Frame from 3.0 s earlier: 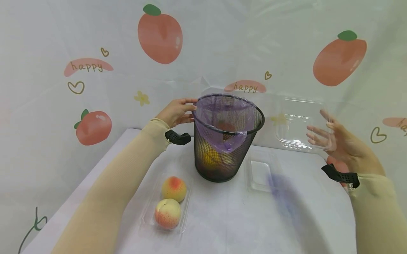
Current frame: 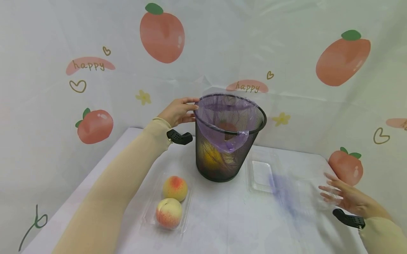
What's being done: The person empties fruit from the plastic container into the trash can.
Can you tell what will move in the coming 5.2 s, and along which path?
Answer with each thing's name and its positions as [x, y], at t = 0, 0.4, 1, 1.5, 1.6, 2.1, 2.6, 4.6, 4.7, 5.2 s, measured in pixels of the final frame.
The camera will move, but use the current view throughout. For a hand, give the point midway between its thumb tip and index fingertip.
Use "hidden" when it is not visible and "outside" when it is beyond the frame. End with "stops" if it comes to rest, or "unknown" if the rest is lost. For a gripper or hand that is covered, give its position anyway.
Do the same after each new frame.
clear plastic tray: [312, 188] [309, 187] [309, 187] [305, 186] [306, 188] [305, 190] stops
right hand: [328, 179] [326, 179] [325, 181] [324, 182] [324, 183] [324, 186] [324, 186] [330, 167] [323, 167] [285, 169]

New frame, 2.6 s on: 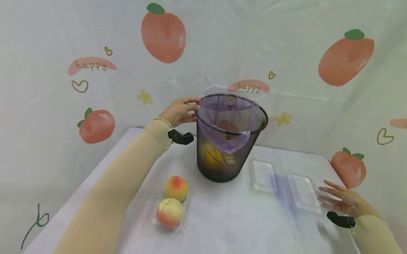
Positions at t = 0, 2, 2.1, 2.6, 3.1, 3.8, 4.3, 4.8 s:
right hand: [326, 187] [332, 168] [325, 167] [287, 170] [249, 182] [213, 196] [197, 195] [191, 195]

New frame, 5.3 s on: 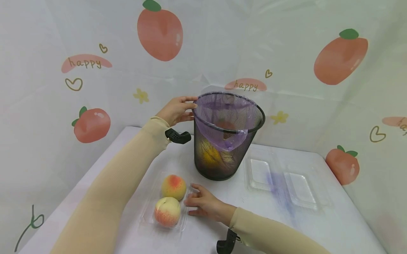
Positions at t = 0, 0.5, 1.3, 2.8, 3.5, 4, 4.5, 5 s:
clear plastic tray: [166, 202] [165, 203] [163, 201] [181, 203] [204, 205] [221, 205] [236, 206] [252, 206]
yellow peach with red spot: [174, 187] [174, 187] [170, 187] [181, 188] [199, 188] [214, 188] [228, 190] [243, 187]
pale cream and pink peach: [167, 212] [167, 212] [160, 211] [175, 214] [196, 215] [213, 217] [231, 220] [247, 218]
right hand: [185, 194] [184, 190] [183, 187] [197, 189] [217, 190] [233, 190] [250, 192] [267, 190]

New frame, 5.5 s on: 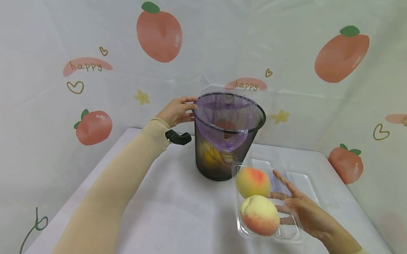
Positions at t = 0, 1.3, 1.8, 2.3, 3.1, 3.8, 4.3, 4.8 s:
clear plastic tray: [266, 202] [294, 181] [295, 171] [296, 161] [295, 144] [292, 130] [286, 120] [282, 113]
yellow peach with red spot: [253, 183] [277, 159] [279, 150] [281, 142] [280, 126] [277, 112] [276, 103] [274, 97]
pale cream and pink peach: [260, 215] [287, 189] [288, 178] [288, 168] [285, 150] [281, 133] [277, 122] [273, 113]
right hand: [278, 186] [305, 163] unknown

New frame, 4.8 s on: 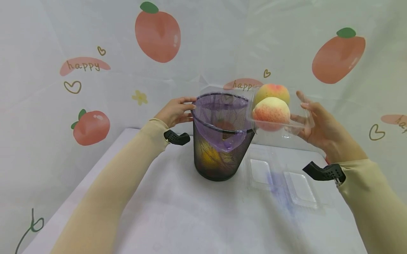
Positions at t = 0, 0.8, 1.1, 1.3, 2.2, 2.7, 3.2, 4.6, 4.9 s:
clear plastic tray: [280, 113] [270, 106] [266, 103] [264, 100] [258, 95] [258, 93] [259, 92] [259, 88] [258, 86]
yellow peach with red spot: [272, 97] [267, 94] [264, 90] [263, 88] [261, 84] [262, 82] [262, 82] [260, 78] [259, 77]
pale cream and pink peach: [271, 114] [261, 108] [258, 105] [257, 103] [252, 100] stops
right hand: [298, 94] [290, 89] [287, 86] [285, 84] [280, 75] [280, 73] [279, 72] [275, 67] [274, 66]

